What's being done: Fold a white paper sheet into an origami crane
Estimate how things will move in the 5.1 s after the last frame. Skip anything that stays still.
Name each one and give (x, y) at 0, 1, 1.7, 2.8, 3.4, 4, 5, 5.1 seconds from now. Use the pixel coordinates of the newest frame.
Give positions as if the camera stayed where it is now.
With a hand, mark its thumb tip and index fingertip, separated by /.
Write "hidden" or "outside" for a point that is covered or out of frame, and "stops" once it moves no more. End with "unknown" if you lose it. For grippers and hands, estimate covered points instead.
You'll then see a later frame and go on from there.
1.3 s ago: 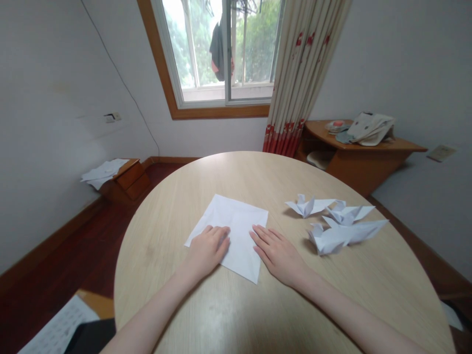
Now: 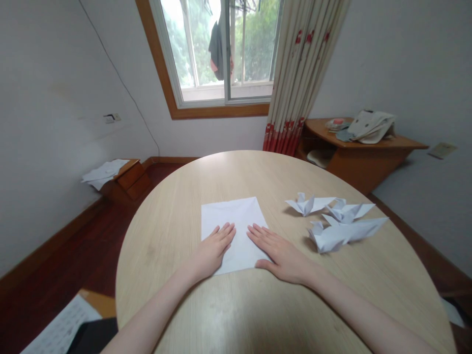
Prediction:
white square paper sheet: (236, 230) (237, 230) (239, 235) stops
left hand: (228, 243)/(238, 231) (235, 262)/(244, 253) (237, 258)/(234, 271) (231, 232)/(229, 229) (221, 228)/(212, 209) (238, 246)/(235, 227) (244, 251)/(240, 228) (244, 251)/(241, 228)
right hand: (253, 264)/(245, 234) (257, 256)/(248, 247) (263, 261)/(251, 251) (271, 228)/(265, 238) (264, 233)/(276, 204) (260, 243)/(248, 229) (248, 250)/(247, 227) (247, 250)/(247, 228)

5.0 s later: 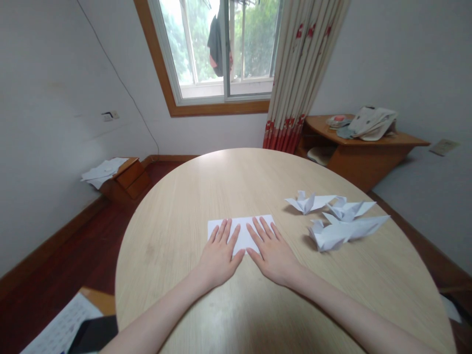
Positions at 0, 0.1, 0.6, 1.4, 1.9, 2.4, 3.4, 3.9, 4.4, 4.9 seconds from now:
white square paper sheet: (241, 234) (242, 234) (242, 234) (241, 233) (240, 232) (241, 232) (241, 233) (230, 220) (234, 225) (235, 228)
left hand: (244, 250)/(240, 226) (243, 249)/(241, 226) (233, 246)/(240, 230) (218, 253)/(227, 228) (222, 254)/(222, 221) (228, 255)/(225, 214) (221, 233)/(231, 219) (226, 245)/(239, 233) (238, 256)/(246, 226) (226, 255)/(236, 231)
right hand: (248, 248)/(247, 226) (247, 249)/(247, 226) (256, 243)/(246, 226) (266, 238)/(256, 222) (267, 235)/(258, 222) (281, 242)/(253, 227) (259, 241)/(253, 220) (258, 244)/(250, 228) (251, 254)/(240, 237) (251, 253)/(241, 239)

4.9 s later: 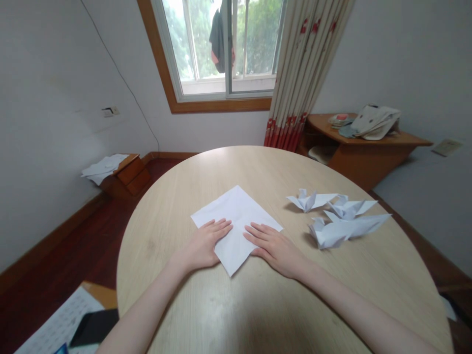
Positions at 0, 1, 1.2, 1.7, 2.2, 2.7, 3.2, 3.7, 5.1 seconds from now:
white square paper sheet: (236, 225) (237, 224) (236, 222) (238, 223) (243, 228) (246, 228) (244, 229) (242, 233) (243, 237)
left hand: (226, 251)/(237, 228) (221, 249)/(242, 235) (227, 247)/(242, 241) (233, 243)/(235, 252) (226, 230)/(222, 240) (228, 228)/(220, 241) (228, 229)/(220, 239) (229, 232)/(219, 239) (246, 249)/(241, 226)
right hand: (251, 249)/(241, 236) (257, 243)/(247, 241) (259, 241)/(250, 239) (263, 238)/(259, 240) (270, 231)/(269, 240) (269, 227)/(269, 235) (268, 227)/(269, 234) (264, 226)/(269, 234) (268, 239)/(253, 228)

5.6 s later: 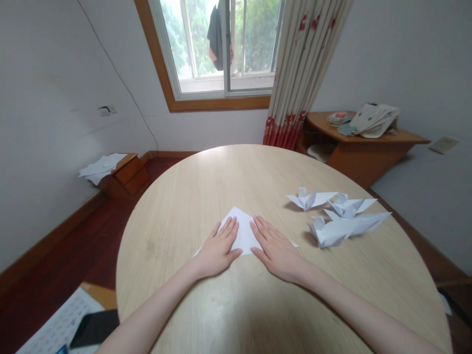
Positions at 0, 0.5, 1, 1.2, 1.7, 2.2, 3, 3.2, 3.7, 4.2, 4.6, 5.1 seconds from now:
white square paper sheet: (243, 236) (242, 236) (242, 235) (242, 235) (237, 235) (236, 236) (235, 236) (236, 235) (240, 234) (226, 225) (228, 225) (232, 228)
left hand: (241, 248)/(241, 224) (241, 252)/(240, 224) (241, 251)/(241, 225) (240, 250)/(242, 227) (219, 254)/(224, 223) (202, 262)/(204, 219) (203, 264)/(201, 213) (221, 239)/(215, 210) (239, 244)/(237, 222) (217, 232)/(217, 214) (217, 233)/(217, 215) (221, 236)/(222, 217)
right hand: (251, 247)/(249, 224) (248, 247)/(249, 222) (247, 249)/(249, 223) (249, 247)/(248, 222) (250, 246)/(248, 222) (250, 247)/(249, 222) (249, 246)/(249, 223) (248, 246)/(249, 223) (252, 245)/(248, 225) (263, 237)/(250, 220) (257, 236)/(258, 213) (259, 234)/(261, 211)

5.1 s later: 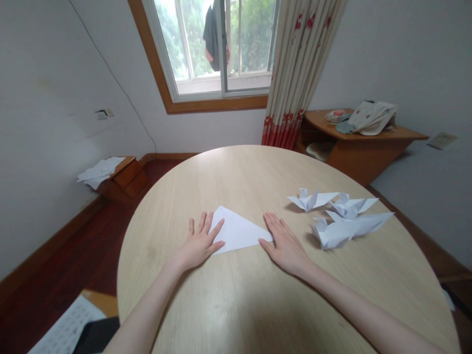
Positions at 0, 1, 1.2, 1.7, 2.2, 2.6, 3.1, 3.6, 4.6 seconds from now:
left hand: (223, 240)/(223, 220) (224, 242)/(224, 221) (223, 242)/(224, 221) (224, 240)/(221, 217) (223, 240)/(222, 213) (220, 230)/(225, 210) (216, 224)/(219, 213) (202, 227)/(222, 229) (227, 239)/(233, 237)
right hand: (261, 237)/(262, 213) (274, 235)/(265, 212) (278, 236)/(262, 215) (278, 235)/(258, 219) (264, 237)/(253, 225) (268, 235)/(256, 225) (266, 245)/(253, 233) (261, 259)/(243, 244) (256, 251)/(244, 240)

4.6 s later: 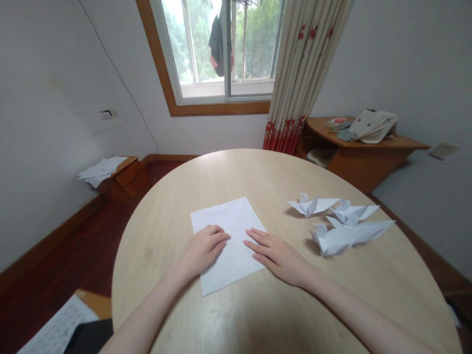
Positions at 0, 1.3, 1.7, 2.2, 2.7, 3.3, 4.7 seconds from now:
white square paper sheet: (230, 242) (235, 238) (238, 229) (239, 228) (241, 232) (240, 239) (242, 239)
left hand: (225, 241)/(232, 240) (231, 246)/(234, 236) (229, 254)/(239, 243) (226, 241)/(231, 242) (224, 233)/(216, 243) (228, 241)/(214, 243) (245, 257)/(241, 231)
right hand: (255, 255)/(242, 244) (255, 256)/(242, 247) (261, 244)/(252, 243) (269, 241)/(261, 243) (268, 232)/(267, 238) (264, 235)/(267, 240) (250, 256)/(243, 232)

